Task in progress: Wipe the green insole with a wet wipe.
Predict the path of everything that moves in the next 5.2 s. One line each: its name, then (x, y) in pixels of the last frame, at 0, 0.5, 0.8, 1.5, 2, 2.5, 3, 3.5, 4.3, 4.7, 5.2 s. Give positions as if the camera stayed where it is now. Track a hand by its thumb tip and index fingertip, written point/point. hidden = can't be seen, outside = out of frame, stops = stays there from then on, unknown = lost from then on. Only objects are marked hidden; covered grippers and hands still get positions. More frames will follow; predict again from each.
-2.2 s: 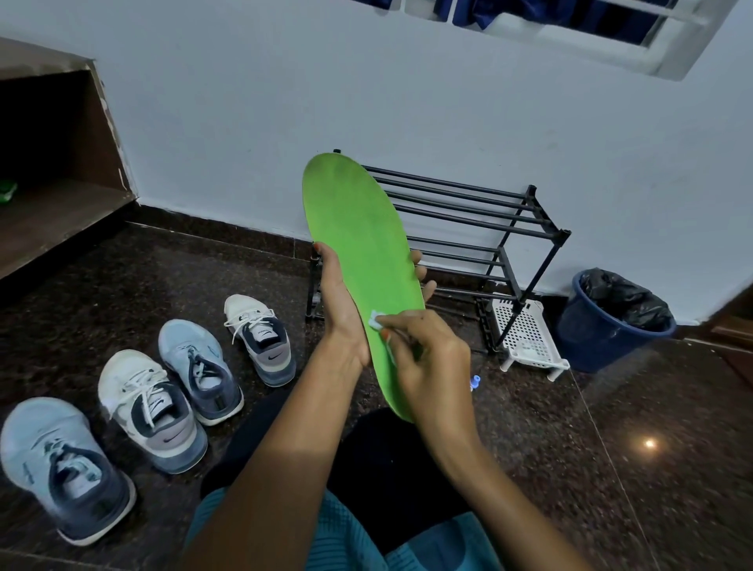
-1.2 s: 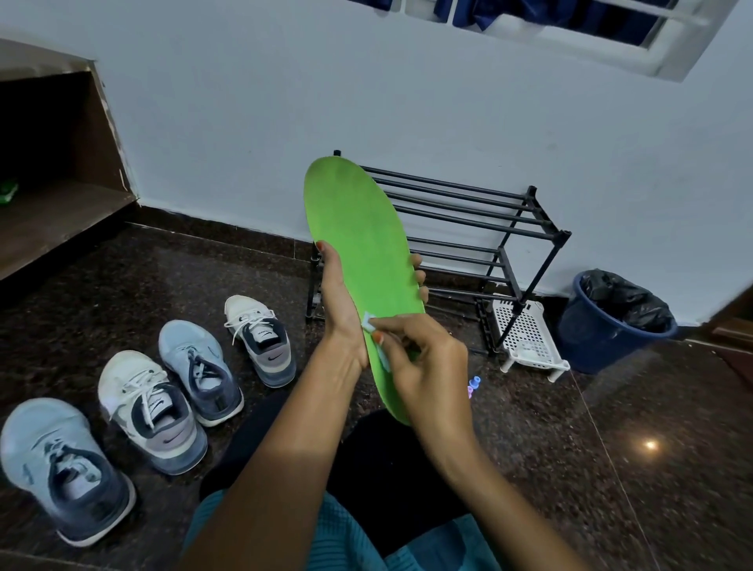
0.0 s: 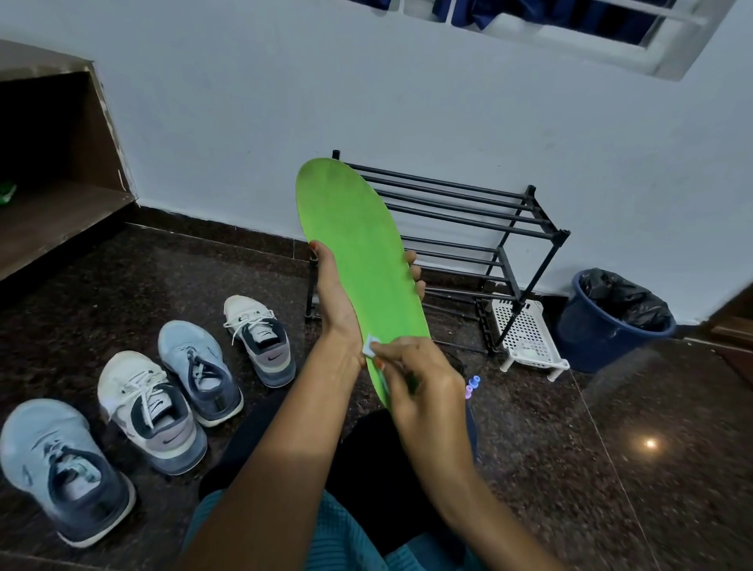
green insole: (368, 273) (374, 274) (389, 253) (377, 246) (376, 245) (375, 244) (372, 245) (374, 244) (378, 246) (376, 247) (369, 247)
small white wet wipe: (371, 346) (390, 303) (401, 278) (386, 318) (386, 323) (387, 321) (384, 322) (381, 315) (381, 309) (372, 316) (373, 318)
left hand: (321, 232)/(414, 247) (333, 230)/(415, 244) (393, 239)/(443, 269) (349, 238)/(431, 269) (345, 241)/(429, 266) (342, 240)/(427, 263) (339, 238)/(431, 264) (341, 239)/(424, 261) stops
right hand: (383, 361)/(366, 344) (401, 311)/(391, 295) (410, 285)/(402, 270) (395, 326)/(386, 311) (394, 333)/(383, 317) (397, 333)/(385, 316) (395, 334)/(382, 316) (391, 327)/(379, 313) (391, 317)/(379, 304) (384, 331)/(370, 314) (386, 329)/(372, 313)

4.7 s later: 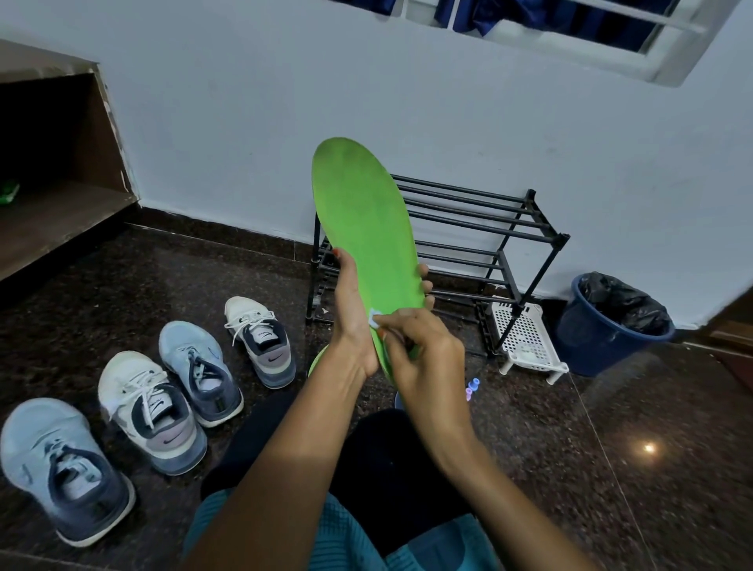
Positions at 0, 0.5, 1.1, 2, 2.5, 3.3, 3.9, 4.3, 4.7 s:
small white wet wipe: (374, 318) (375, 319) (379, 333) (408, 313) (388, 316) (382, 318) (391, 322) (404, 328) (395, 350)
right hand: (385, 332)/(371, 316) (387, 330)/(374, 314) (390, 342)/(374, 330) (417, 321)/(410, 309) (395, 325)/(384, 313) (392, 327)/(377, 314) (399, 332)/(388, 322) (413, 335)/(404, 324) (402, 361)/(388, 344)

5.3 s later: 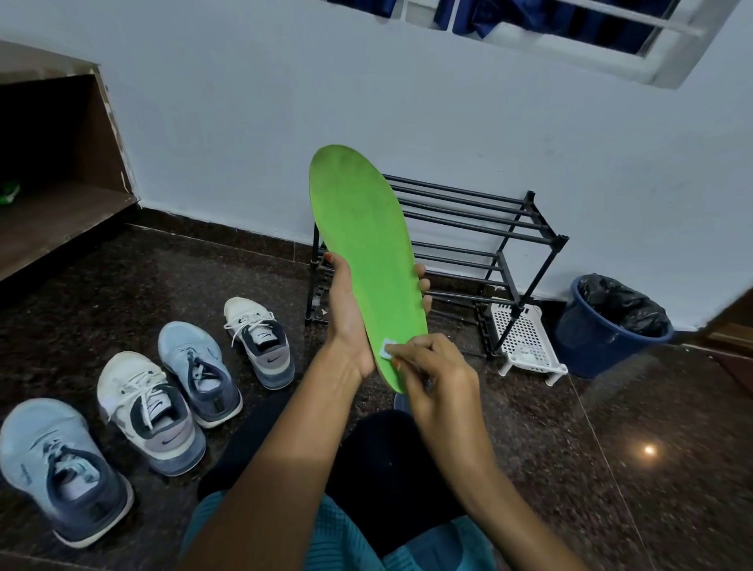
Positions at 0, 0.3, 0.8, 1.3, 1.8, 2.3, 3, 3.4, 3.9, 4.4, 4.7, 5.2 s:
green insole: (374, 259) (377, 261) (397, 246) (387, 243) (385, 243) (385, 244) (383, 240) (385, 244) (381, 245) (379, 246) (387, 244) (381, 241)
small white wet wipe: (387, 348) (406, 315) (412, 304) (387, 342) (389, 353) (390, 355) (403, 352) (384, 337) (381, 355) (384, 353) (401, 343) (410, 348)
left hand: (335, 244)/(424, 262) (345, 246)/(429, 267) (385, 250)/(448, 282) (358, 245)/(433, 264) (356, 249)/(434, 267) (356, 248)/(432, 264) (351, 248)/(429, 265) (358, 249)/(431, 269) (351, 245)/(435, 268) (352, 246)/(430, 265) (357, 248)/(433, 265) (353, 248)/(437, 266)
right hand: (394, 360)/(379, 345) (418, 325)/(407, 310) (415, 316)/(411, 298) (397, 345)/(384, 339) (401, 355)/(387, 353) (400, 359)/(386, 355) (426, 357)/(403, 354) (394, 338)/(384, 336) (391, 357)/(378, 355) (393, 359)/(379, 354) (418, 349)/(402, 344) (429, 356)/(412, 350)

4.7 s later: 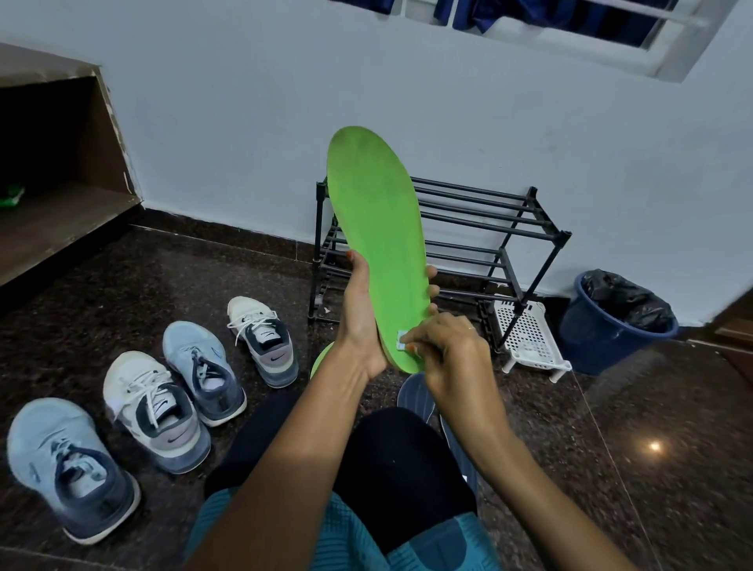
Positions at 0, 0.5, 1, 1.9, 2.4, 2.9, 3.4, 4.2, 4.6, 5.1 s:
small white wet wipe: (402, 340) (411, 346) (417, 336) (398, 346) (402, 329) (415, 306) (418, 309) (419, 297) (398, 315) (391, 312)
left hand: (358, 246)/(434, 263) (354, 246)/(438, 264) (357, 247)/(435, 265) (351, 250)/(426, 263) (354, 251)/(429, 267) (360, 253)/(434, 272) (361, 254)/(435, 272) (363, 252)/(447, 276) (361, 251)/(437, 271) (359, 251)/(445, 276)
right hand: (419, 347)/(403, 341) (431, 354)/(414, 348) (435, 346)/(419, 339) (407, 356)/(396, 347) (413, 341)/(402, 331) (432, 319)/(422, 306) (430, 319)/(420, 310) (431, 309)/(424, 296) (408, 325)/(400, 312) (399, 322)/(391, 309)

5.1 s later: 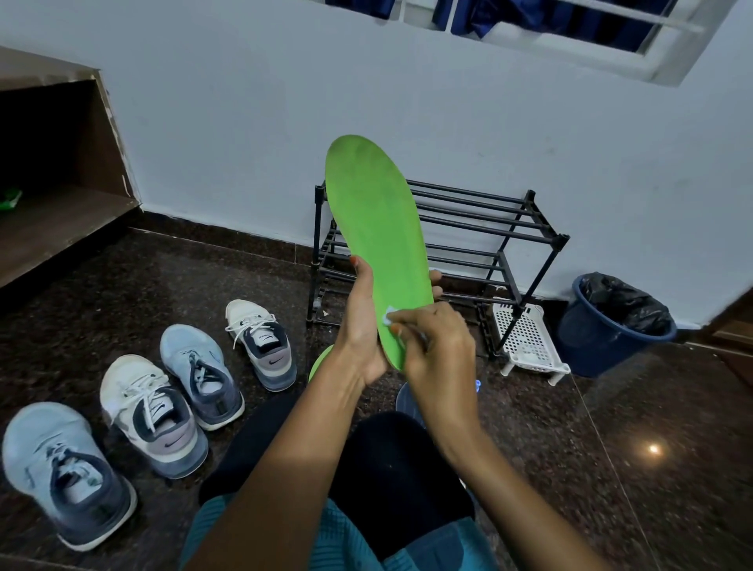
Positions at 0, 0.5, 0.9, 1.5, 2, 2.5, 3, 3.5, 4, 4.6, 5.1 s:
small white wet wipe: (389, 316) (404, 297) (400, 309) (396, 318) (379, 344) (375, 354) (377, 355) (392, 352) (402, 354) (409, 309) (392, 295)
left hand: (358, 255)/(443, 280) (363, 254)/(438, 280) (359, 253)/(436, 279) (357, 250)/(433, 278) (352, 247)/(428, 270) (351, 248)/(426, 272) (349, 248)/(428, 274) (352, 250)/(429, 276) (353, 251)/(435, 278) (363, 255)/(442, 288) (360, 255)/(430, 282)
right hand: (397, 326)/(389, 313) (414, 311)/(406, 298) (407, 316)/(399, 309) (401, 327)/(393, 320) (388, 350)/(377, 343) (384, 357)/(372, 354) (389, 359)/(375, 357) (402, 355)/(388, 354) (419, 355)/(403, 355) (426, 330)/(413, 312) (403, 318)/(391, 298)

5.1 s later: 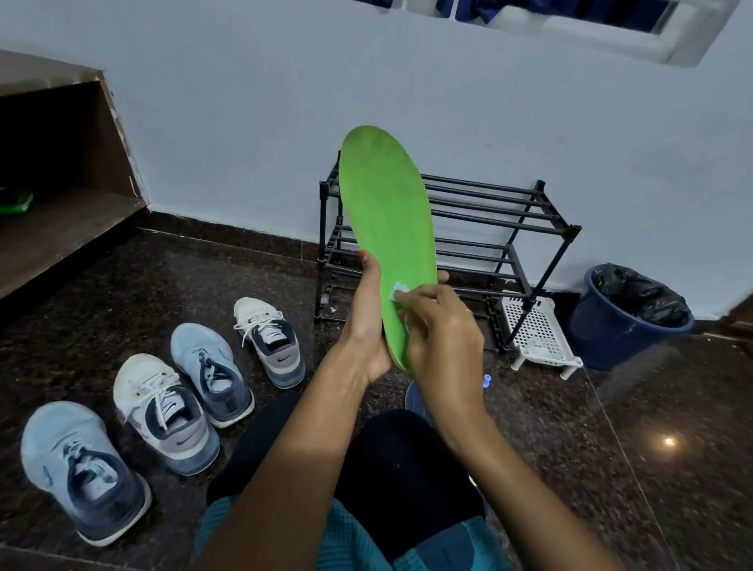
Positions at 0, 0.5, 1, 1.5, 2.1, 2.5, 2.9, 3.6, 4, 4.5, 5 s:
green insole: (397, 241) (400, 235) (408, 240) (415, 247) (415, 243) (420, 243) (409, 249) (441, 261) (413, 312) (388, 395) (385, 407)
small white wet wipe: (399, 292) (403, 289) (418, 271) (420, 264) (405, 264) (431, 241) (400, 283) (470, 271) (434, 320) (406, 399) (399, 412)
left hand: (365, 251)/(437, 277) (363, 249)/(441, 275) (367, 250)/(441, 268) (373, 253)/(441, 267) (375, 254)/(440, 271) (375, 255)/(438, 264) (373, 254)/(442, 285) (427, 259)/(449, 268) (413, 313)/(400, 303) (371, 398)/(382, 398) (373, 413)/(376, 407)
right hand: (410, 315)/(398, 294) (408, 302)/(401, 286) (424, 283)/(421, 267) (426, 276)/(423, 262) (414, 273)/(408, 260) (439, 250)/(433, 236) (411, 293)/(404, 279) (464, 258)/(465, 263) (431, 312)/(433, 311) (403, 390)/(402, 396) (395, 405)/(393, 410)

